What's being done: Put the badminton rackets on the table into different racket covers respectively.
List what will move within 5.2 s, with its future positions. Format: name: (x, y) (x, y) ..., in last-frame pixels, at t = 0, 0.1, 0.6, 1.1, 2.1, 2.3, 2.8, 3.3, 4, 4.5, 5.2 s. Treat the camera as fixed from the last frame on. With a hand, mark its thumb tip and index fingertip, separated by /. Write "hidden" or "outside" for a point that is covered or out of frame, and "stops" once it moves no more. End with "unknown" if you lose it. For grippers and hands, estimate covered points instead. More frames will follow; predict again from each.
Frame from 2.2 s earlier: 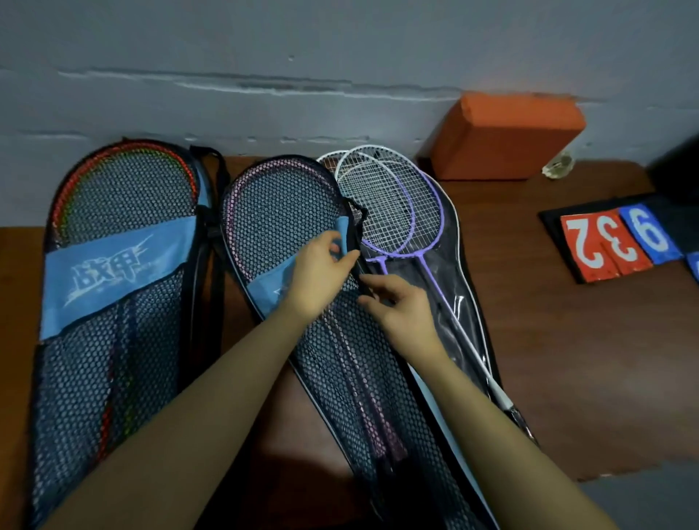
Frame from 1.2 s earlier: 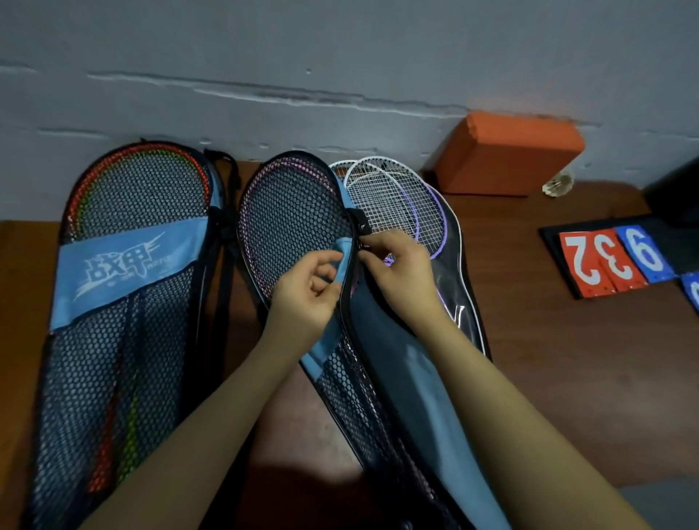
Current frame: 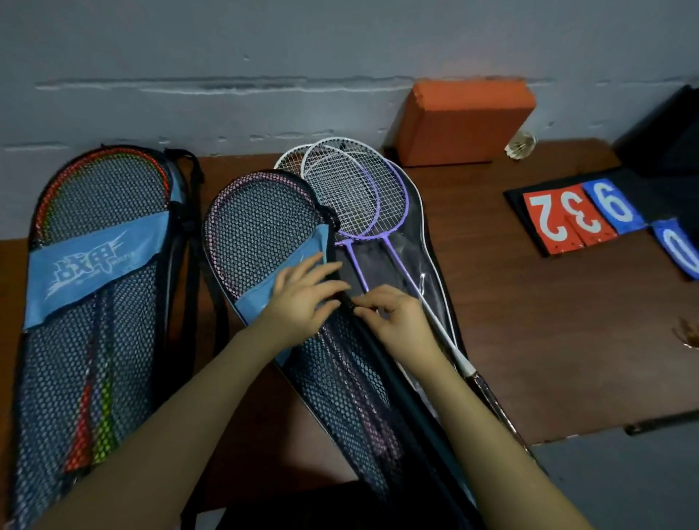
blue mesh racket cover with pink rackets: (322, 339) (320, 336) (317, 333) (329, 354) (340, 358) (345, 356) (348, 364) (346, 349) (331, 333) (330, 356) (308, 403)
left hand: (341, 299)/(349, 288) (341, 298)/(344, 296) (341, 274)/(341, 270) (377, 336)/(376, 333) (436, 400)/(434, 396) (445, 385)/(444, 378) (484, 434)/(476, 427) (464, 414)/(447, 382) (410, 428)/(349, 398) (368, 445)/(322, 419) (303, 514)/(293, 488)
right hand: (356, 308)/(351, 300) (355, 313)/(349, 307) (396, 356)/(392, 350) (400, 364)/(395, 361) (486, 460)/(487, 466) (507, 475)/(505, 478) (517, 486)/(514, 486) (524, 481)/(520, 475) (435, 413)/(423, 381) (423, 438)/(413, 405) (378, 501)/(366, 463)

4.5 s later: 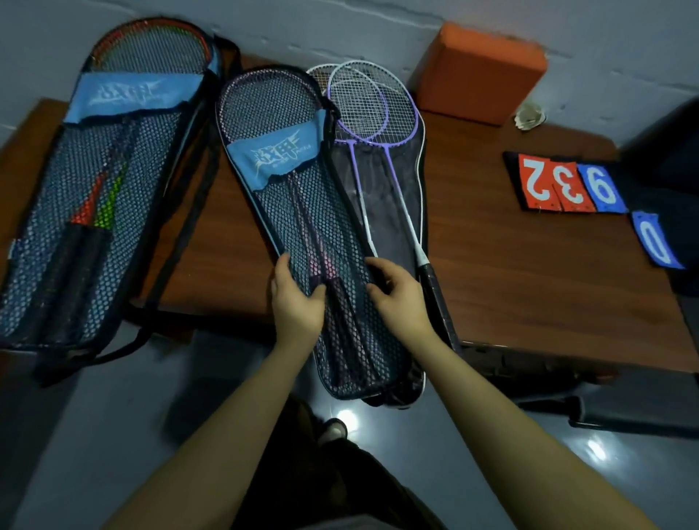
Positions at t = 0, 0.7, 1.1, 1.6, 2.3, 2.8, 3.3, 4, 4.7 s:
blue mesh racket cover with pink rackets: (308, 224) (279, 221) (216, 155) (119, 172) (141, 184) (138, 155) stops
pair of purple and white badminton rackets: (377, 184) (377, 184) (377, 184) (377, 184) (377, 184) (377, 184) (377, 184) (369, 176) (359, 172)
left hand: (320, 284)/(286, 253) (249, 249)/(248, 225) (131, 172)/(125, 137) outside/(4, 141) (37, 219)/(43, 208) (147, 188)/(153, 173) (339, 193)/(335, 198) (363, 193)/(360, 171) (338, 218)/(335, 192)
right hand: (367, 285)/(366, 258) (311, 258)/(310, 233) (211, 194)/(209, 166) (80, 184)/(90, 159) (119, 221)/(136, 203) (220, 209)/(222, 196) (394, 210)/(400, 199) (382, 207)/(384, 195) (363, 212)/(366, 190)

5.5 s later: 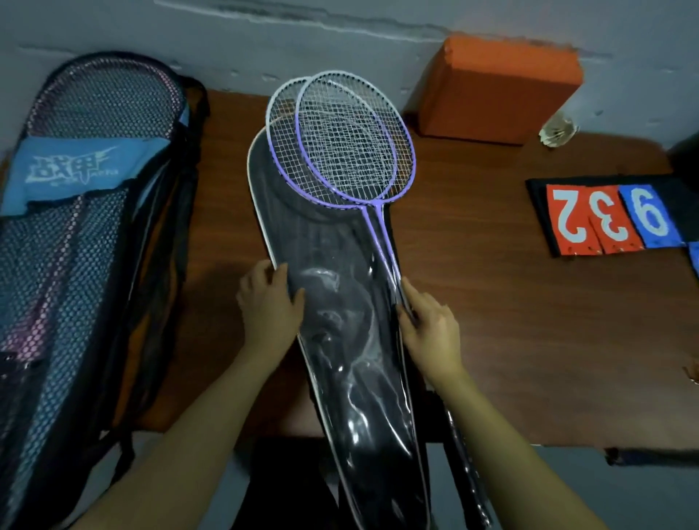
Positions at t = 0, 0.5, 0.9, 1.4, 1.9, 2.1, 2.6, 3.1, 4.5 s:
pair of purple and white badminton rackets: (386, 251) (445, 263) (452, 275) (451, 272) (528, 292) (525, 308) (491, 318) (481, 314) (464, 314)
black racket cover with clear front and white piping: (341, 306) (345, 298) (350, 300) (363, 310) (378, 303) (393, 305) (420, 323) (409, 328) (418, 339)
left hand: (298, 292)/(283, 267) (420, 309)/(393, 279) (397, 310)/(393, 289) (381, 289)/(392, 276) (400, 279)/(402, 259) (420, 272)/(422, 254) (447, 279)/(455, 270) (446, 293)/(446, 281) (457, 307)/(459, 298)
right hand: (402, 309)/(402, 274) (464, 326)/(465, 291) (474, 343)/(471, 308) (477, 335)/(475, 300) (563, 366)/(548, 330) (556, 380)/(550, 343) (540, 379)/(534, 351) (534, 356)/(530, 346) (498, 343)/(490, 327)

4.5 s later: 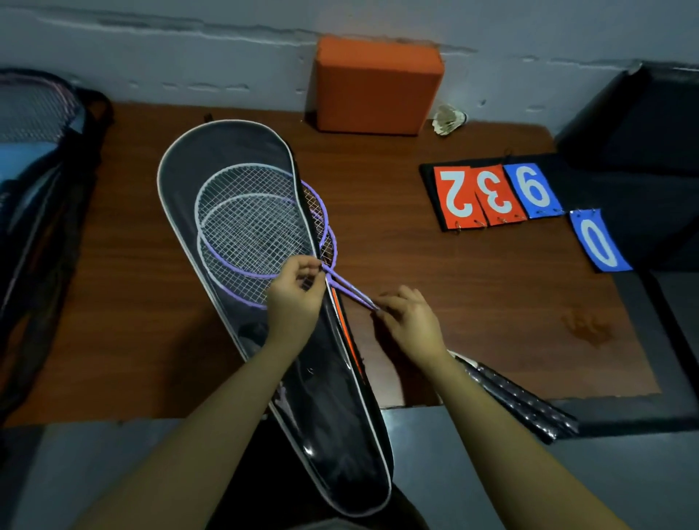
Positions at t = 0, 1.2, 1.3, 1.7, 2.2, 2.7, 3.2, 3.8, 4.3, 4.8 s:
pair of purple and white badminton rackets: (349, 287) (346, 295) (350, 298) (317, 287) (307, 285) (304, 286) (269, 285) (227, 259) (203, 262) (192, 265)
black racket cover with clear front and white piping: (282, 306) (274, 299) (274, 303) (280, 308) (280, 317) (279, 323) (252, 326) (200, 326) (163, 331) (154, 338)
left hand: (321, 274)/(320, 264) (348, 368)/(348, 340) (353, 366)/(351, 338) (349, 369)/(352, 348) (366, 389)/(352, 365) (369, 462)/(362, 428) (331, 457)/(315, 422) (275, 444)/(260, 419) (226, 447)/(208, 415) (208, 450)/(191, 419)
right hand: (380, 311)/(373, 297) (452, 408)/(468, 368) (473, 421)/(486, 382) (431, 421)/(437, 379) (423, 465)/(424, 405) (436, 487)/(432, 422) (370, 512)/(374, 434) (270, 490)/(293, 431) (248, 486)/(253, 429) (219, 487)/(227, 451)

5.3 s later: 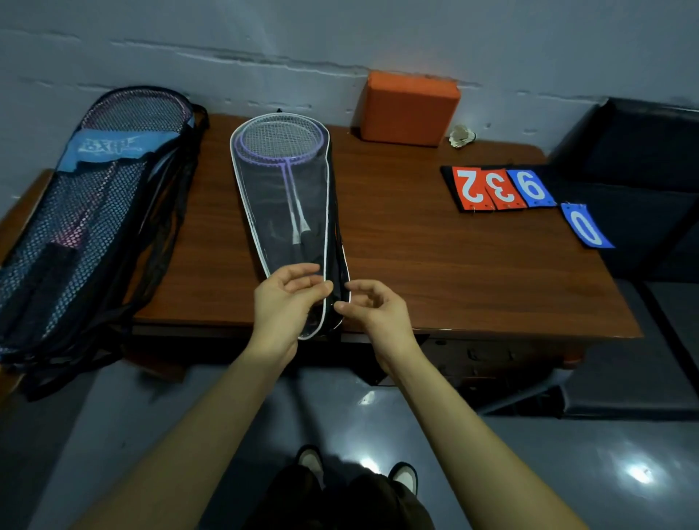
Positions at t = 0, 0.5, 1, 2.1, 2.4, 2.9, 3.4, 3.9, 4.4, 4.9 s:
pair of purple and white badminton rackets: (293, 199) (306, 203) (320, 204) (320, 204) (323, 207) (323, 174) (320, 168) (315, 179) (326, 196) (341, 212)
black racket cover with clear front and white piping: (292, 216) (302, 211) (325, 206) (321, 188) (324, 194) (325, 164) (319, 161) (318, 174) (328, 190) (344, 211)
left hand: (329, 285)/(320, 266) (339, 284)/(341, 256) (363, 257)/(363, 240) (350, 146)/(333, 142) (337, 161)/(334, 148) (323, 140)/(320, 115) (319, 135)/(316, 114) (317, 123)/(316, 108) (348, 164)/(353, 167) (349, 172)/(348, 176)
right hand: (335, 307)/(345, 288) (355, 290)/(372, 279) (390, 267)/(397, 251) (349, 180)/(350, 169) (348, 188)/(348, 176) (347, 122)/(353, 105) (335, 101)/(333, 102) (349, 159)/(345, 160) (360, 169)/(358, 170) (401, 213)/(397, 217)

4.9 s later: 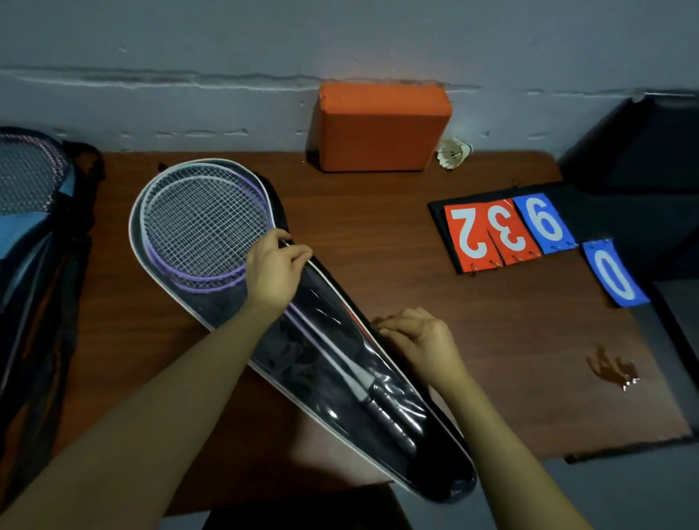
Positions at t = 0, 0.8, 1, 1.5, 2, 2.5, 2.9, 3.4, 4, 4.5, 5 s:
pair of purple and white badminton rackets: (297, 317) (265, 312) (265, 309) (288, 336) (295, 347) (283, 341) (266, 338) (241, 316) (200, 385) outside outside
black racket cover with clear front and white piping: (300, 322) (274, 328) (274, 322) (294, 347) (300, 357) (289, 352) (273, 351) (246, 338) (206, 419) outside outside
left hand: (304, 254)/(304, 254) (343, 327)/(343, 321) (343, 321)/(345, 313) (407, 424)/(407, 410) (413, 402)/(403, 393) (373, 410)/(346, 377) (307, 403)/(272, 365) (254, 380)/(219, 343) (195, 419)/(173, 381) outside outside
right hand: (380, 328)/(375, 326) (384, 369)/(378, 367) (417, 399)/(411, 398) (437, 426)/(428, 424) (464, 491)/(461, 493) (441, 464)/(435, 440) (366, 388)/(365, 354) (305, 378)/(316, 341) (254, 421)/(270, 377) outside/(19, 523) outside

